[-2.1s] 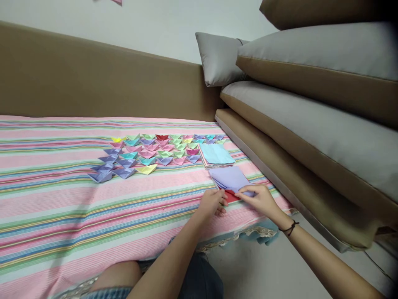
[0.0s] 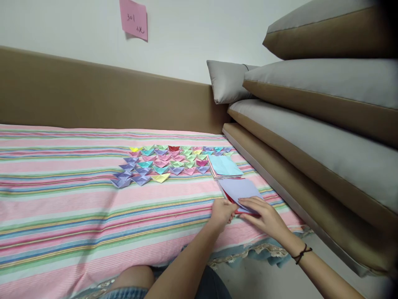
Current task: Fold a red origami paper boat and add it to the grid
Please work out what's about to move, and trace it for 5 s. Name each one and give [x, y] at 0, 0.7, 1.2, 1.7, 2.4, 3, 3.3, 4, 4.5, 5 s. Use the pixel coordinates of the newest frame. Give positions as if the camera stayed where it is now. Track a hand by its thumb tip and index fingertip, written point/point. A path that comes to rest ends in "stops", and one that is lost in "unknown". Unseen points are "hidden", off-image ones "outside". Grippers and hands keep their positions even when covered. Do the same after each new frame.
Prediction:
red origami sheet: [231, 199] [211, 194] [175, 202] [172, 202] stops
stack of colored paper: [243, 195] [241, 197] [241, 197] [244, 197] [250, 188] [251, 192] [253, 189] [250, 190] [250, 188] [248, 187]
lavender paper sheet: [243, 192] [241, 195] [241, 195] [244, 195] [249, 189] [250, 193] [254, 190] [249, 191] stops
left hand: [239, 203]/[238, 206] [201, 191]/[201, 202] [169, 200]/[164, 197] [235, 195]/[231, 198] [232, 193]/[230, 183] [242, 185]/[226, 170] [258, 194]/[260, 176] [231, 180]/[226, 171] [246, 194]/[230, 173] [242, 191]/[242, 188]
right hand: [242, 214]/[238, 203] [244, 215]/[238, 205] [263, 195]/[261, 196] [251, 194]/[257, 200] [258, 196]/[260, 189] [258, 193]/[258, 187] stops

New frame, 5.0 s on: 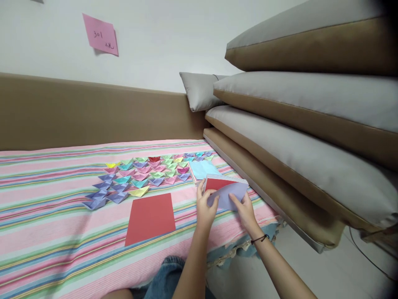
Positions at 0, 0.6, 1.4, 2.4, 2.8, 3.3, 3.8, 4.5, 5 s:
stack of colored paper: [224, 190] [224, 187] [224, 193] [224, 194] [224, 195] [226, 197] [225, 195] [225, 195] [221, 198]
lavender paper sheet: [228, 196] [225, 201] [275, 145] [232, 179] [226, 177] hidden hidden hidden hidden
left hand: [218, 196]/[219, 193] [215, 197]/[220, 194] [215, 195]/[209, 202] [211, 194]/[205, 180] [214, 194]/[206, 180] [214, 191]/[205, 179] [213, 190]/[210, 185] [213, 192]/[211, 191] [208, 201]/[204, 191]
right hand: [231, 193]/[234, 186] [241, 200]/[258, 186] [283, 147]/[284, 153] [242, 183]/[235, 182] [243, 190]/[239, 182] [239, 190]/[239, 183] [236, 193]/[236, 184] [225, 185]/[226, 191] [224, 189]/[229, 192]

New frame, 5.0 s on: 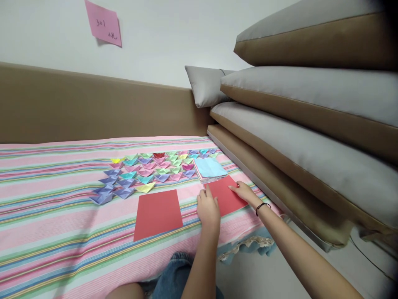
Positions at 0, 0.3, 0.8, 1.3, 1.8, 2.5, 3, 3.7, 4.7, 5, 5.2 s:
red origami sheet: [159, 213] [159, 213] [160, 215] [148, 223] [147, 232] [149, 230] [151, 230] [153, 230] [152, 227] stops
left hand: [214, 198]/[209, 188] [214, 196]/[210, 188] [158, 245]/[153, 216] [140, 244]/[139, 249] [129, 243]/[128, 231] [163, 258]/[158, 231] [162, 255]/[157, 225] [166, 257]/[157, 224] [160, 250]/[158, 223] stops
right hand: [230, 187]/[234, 189] [221, 191]/[218, 182] [216, 201]/[216, 188] [171, 235]/[172, 206] [170, 228]/[175, 237] [166, 220]/[171, 233] [168, 219]/[174, 209] [168, 217]/[176, 209] [171, 217]/[177, 206] stops

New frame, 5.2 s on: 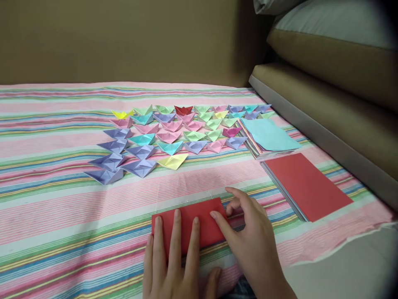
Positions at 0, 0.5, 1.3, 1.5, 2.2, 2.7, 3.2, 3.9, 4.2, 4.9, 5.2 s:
left hand: [203, 258]/[198, 222] [204, 258]/[197, 222] [203, 259]/[198, 222] [204, 259]/[198, 222] [203, 261]/[198, 222] [204, 262]/[199, 223] [204, 264]/[199, 223] [211, 260]/[199, 221] [207, 263]/[200, 221] [204, 259]/[199, 220] [194, 262]/[189, 220]
right hand: [218, 209]/[226, 192] [218, 209]/[218, 200] [220, 204]/[217, 194] [220, 204]/[218, 192] [221, 205]/[218, 192] [219, 206]/[216, 199] [220, 208]/[217, 200] [219, 209]/[213, 200] [219, 209]/[213, 200] [218, 236]/[205, 226] [208, 267]/[189, 246]

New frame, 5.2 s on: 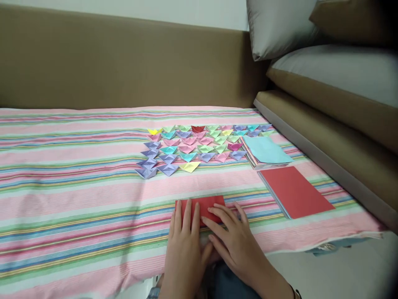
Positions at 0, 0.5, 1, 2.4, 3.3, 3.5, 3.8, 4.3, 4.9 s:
red origami sheet: [200, 212] [201, 214] [204, 216] [205, 226] hidden hidden hidden hidden hidden
left hand: [203, 235]/[200, 206] [214, 242]/[202, 208] [220, 258]/[219, 219] [157, 247]/[147, 211] unknown
right hand: [212, 234]/[200, 219] [218, 244]/[207, 229] [233, 221]/[222, 206] [220, 219]/[212, 223] unknown

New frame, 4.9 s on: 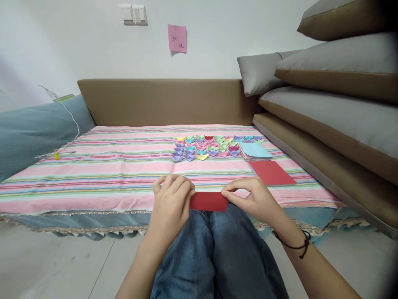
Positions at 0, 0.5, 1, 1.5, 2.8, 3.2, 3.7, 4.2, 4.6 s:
red origami sheet: [199, 201] [191, 204] [206, 199] [216, 201] [208, 145] [208, 154] [214, 157] [211, 147] [209, 148]
left hand: [190, 189]/[194, 195] [207, 195]/[209, 201] [203, 193]/[206, 196] [185, 194]/[185, 199] [202, 138]/[201, 144] [203, 151]/[201, 154] [201, 151]/[202, 148] [204, 155]/[205, 154] [204, 154]/[204, 158]
right hand: [224, 192]/[220, 198] [219, 196]/[214, 202] [227, 192]/[222, 198] [244, 185]/[240, 191] [214, 139]/[211, 146] [218, 147]/[212, 149] [219, 154]/[216, 152] [217, 153]/[215, 155] [215, 151]/[215, 153]

